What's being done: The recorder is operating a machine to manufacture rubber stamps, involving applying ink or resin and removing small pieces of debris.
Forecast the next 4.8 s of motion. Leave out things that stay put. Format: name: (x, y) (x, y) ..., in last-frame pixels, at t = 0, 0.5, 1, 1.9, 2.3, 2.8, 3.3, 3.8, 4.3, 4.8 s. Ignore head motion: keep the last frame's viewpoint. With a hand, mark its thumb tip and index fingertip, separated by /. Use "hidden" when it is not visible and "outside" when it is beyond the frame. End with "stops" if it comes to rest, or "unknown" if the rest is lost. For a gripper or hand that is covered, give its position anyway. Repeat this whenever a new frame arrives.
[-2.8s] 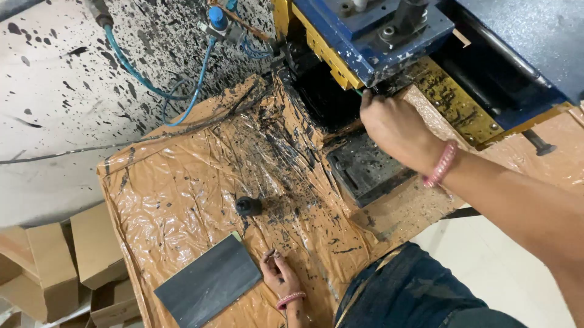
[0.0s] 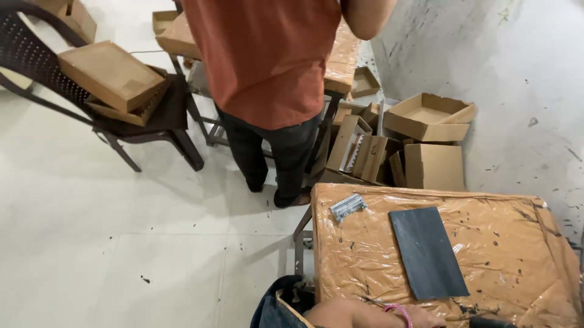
small black squeeze bottle: (490, 323) (490, 323) (490, 323) (490, 323) (490, 323) (477, 307) outside outside outside (471, 303)
left hand: outside/(443, 326) outside (424, 317)/(422, 312) (402, 310)/(401, 310) (412, 316)/(421, 299) (471, 319)/(478, 301) outside outside outside (470, 318)/(473, 294)

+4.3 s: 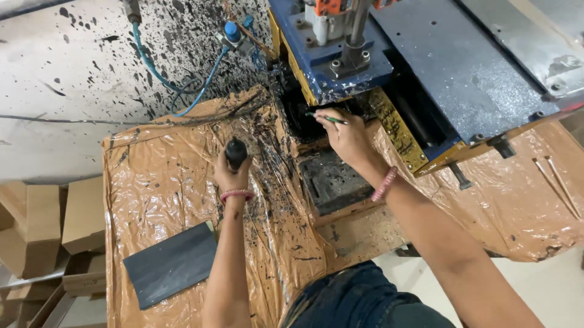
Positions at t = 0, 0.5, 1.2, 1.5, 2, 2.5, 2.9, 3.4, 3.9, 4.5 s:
thin green paintbrush: (326, 118) (319, 113) (328, 122) (348, 114) (336, 121) (326, 132) (331, 144) (346, 132) (343, 124) (337, 148)
small black squeeze bottle: (236, 154) (226, 194) (229, 192) (228, 189) (228, 192) (227, 193) (227, 192) (226, 189) (226, 191) (227, 197)
left hand: (249, 160)/(230, 148) (239, 191)/(220, 187) (242, 193)/(222, 190) (242, 193)/(220, 189) (243, 192)/(224, 189) (242, 193)/(223, 190) (242, 192)/(223, 189) (241, 192)/(221, 189) (242, 193)/(223, 189) (241, 193)/(219, 188)
right hand: (324, 121)/(322, 117) (319, 115)/(317, 111) (321, 123)/(316, 118) (337, 119)/(333, 114) (327, 123)/(323, 118) (317, 134)/(321, 130) (325, 142)/(328, 136) (336, 129)/(340, 127) (334, 124)/(338, 120) (325, 135)/(329, 131)

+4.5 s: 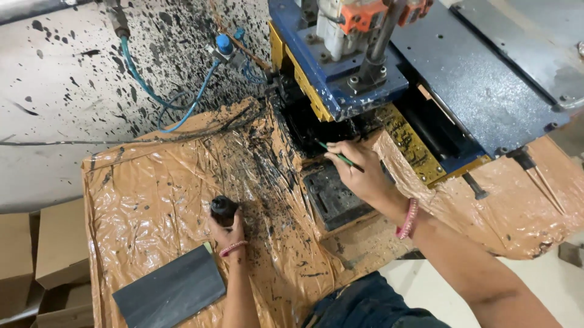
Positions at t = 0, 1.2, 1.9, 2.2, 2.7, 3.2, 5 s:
thin green paintbrush: (340, 157) (349, 136) (325, 131) (302, 138) (293, 145) (258, 147) (230, 164)
small black squeeze bottle: (223, 210) (221, 208) (239, 199) stops
left hand: (237, 204)/(213, 201) (237, 208)/(212, 205) (310, 143)/(324, 141) (300, 142)/(308, 143) (292, 155)/(296, 159) (255, 166)/(258, 158) (232, 172)/(235, 165)
right hand: (328, 144)/(332, 140) (339, 137)/(341, 136) (330, 160)/(326, 142) (353, 200)/(345, 173) (524, 157)/(576, 129) (518, 143)/outside (525, 144)/(582, 107)

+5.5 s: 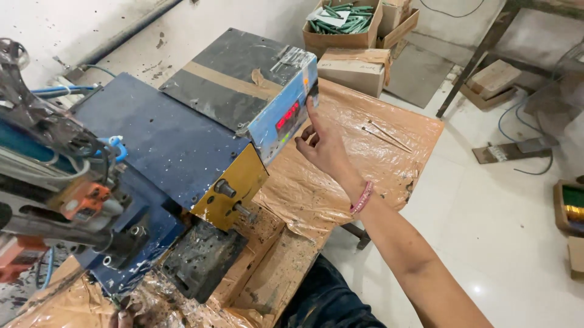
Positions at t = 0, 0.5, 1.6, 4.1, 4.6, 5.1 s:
thin green paintbrush: hidden hidden (173, 292) (103, 242) stops
right hand: (298, 140)/(308, 96) (287, 158)/(290, 126) (231, 309)/(220, 282) unknown

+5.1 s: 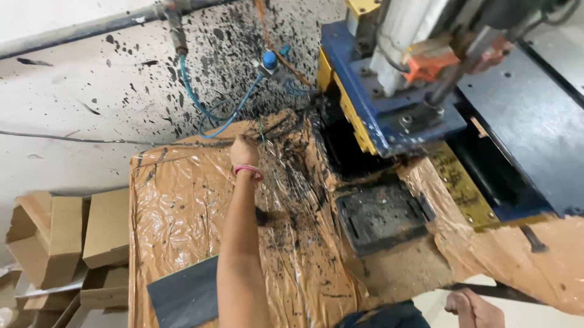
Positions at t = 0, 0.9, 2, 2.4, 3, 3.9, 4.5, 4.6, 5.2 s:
left hand: (248, 135)/(247, 141) (278, 267)/(280, 267) (284, 279)/(281, 294) (289, 279)/(283, 289) (289, 280)/(282, 285) (282, 280)/(282, 281) (266, 235)/(228, 239) (261, 227)/(229, 227) (259, 221)/(235, 213)

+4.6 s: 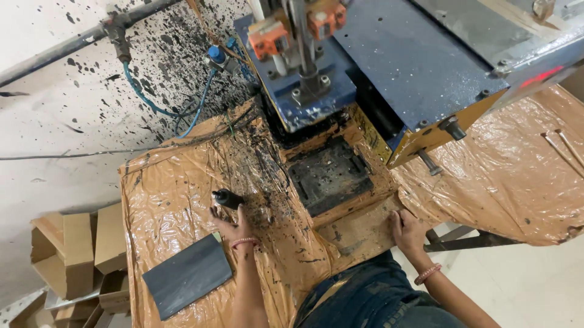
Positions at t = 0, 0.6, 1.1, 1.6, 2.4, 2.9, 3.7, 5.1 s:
left hand: (240, 205)/(210, 210) (237, 201)/(215, 198) (244, 203)/(215, 203) (247, 205)/(212, 210) (247, 203)/(211, 206) (247, 212)/(207, 212) (247, 223)/(209, 221) (237, 202)/(228, 191)
right hand: (393, 211)/(398, 219) (394, 212)/(396, 216) (391, 210)/(397, 218) (385, 205)/(392, 212) (385, 208)/(391, 210) (399, 199)/(396, 205) (492, 116)/(482, 111) (311, 193)/(313, 174)

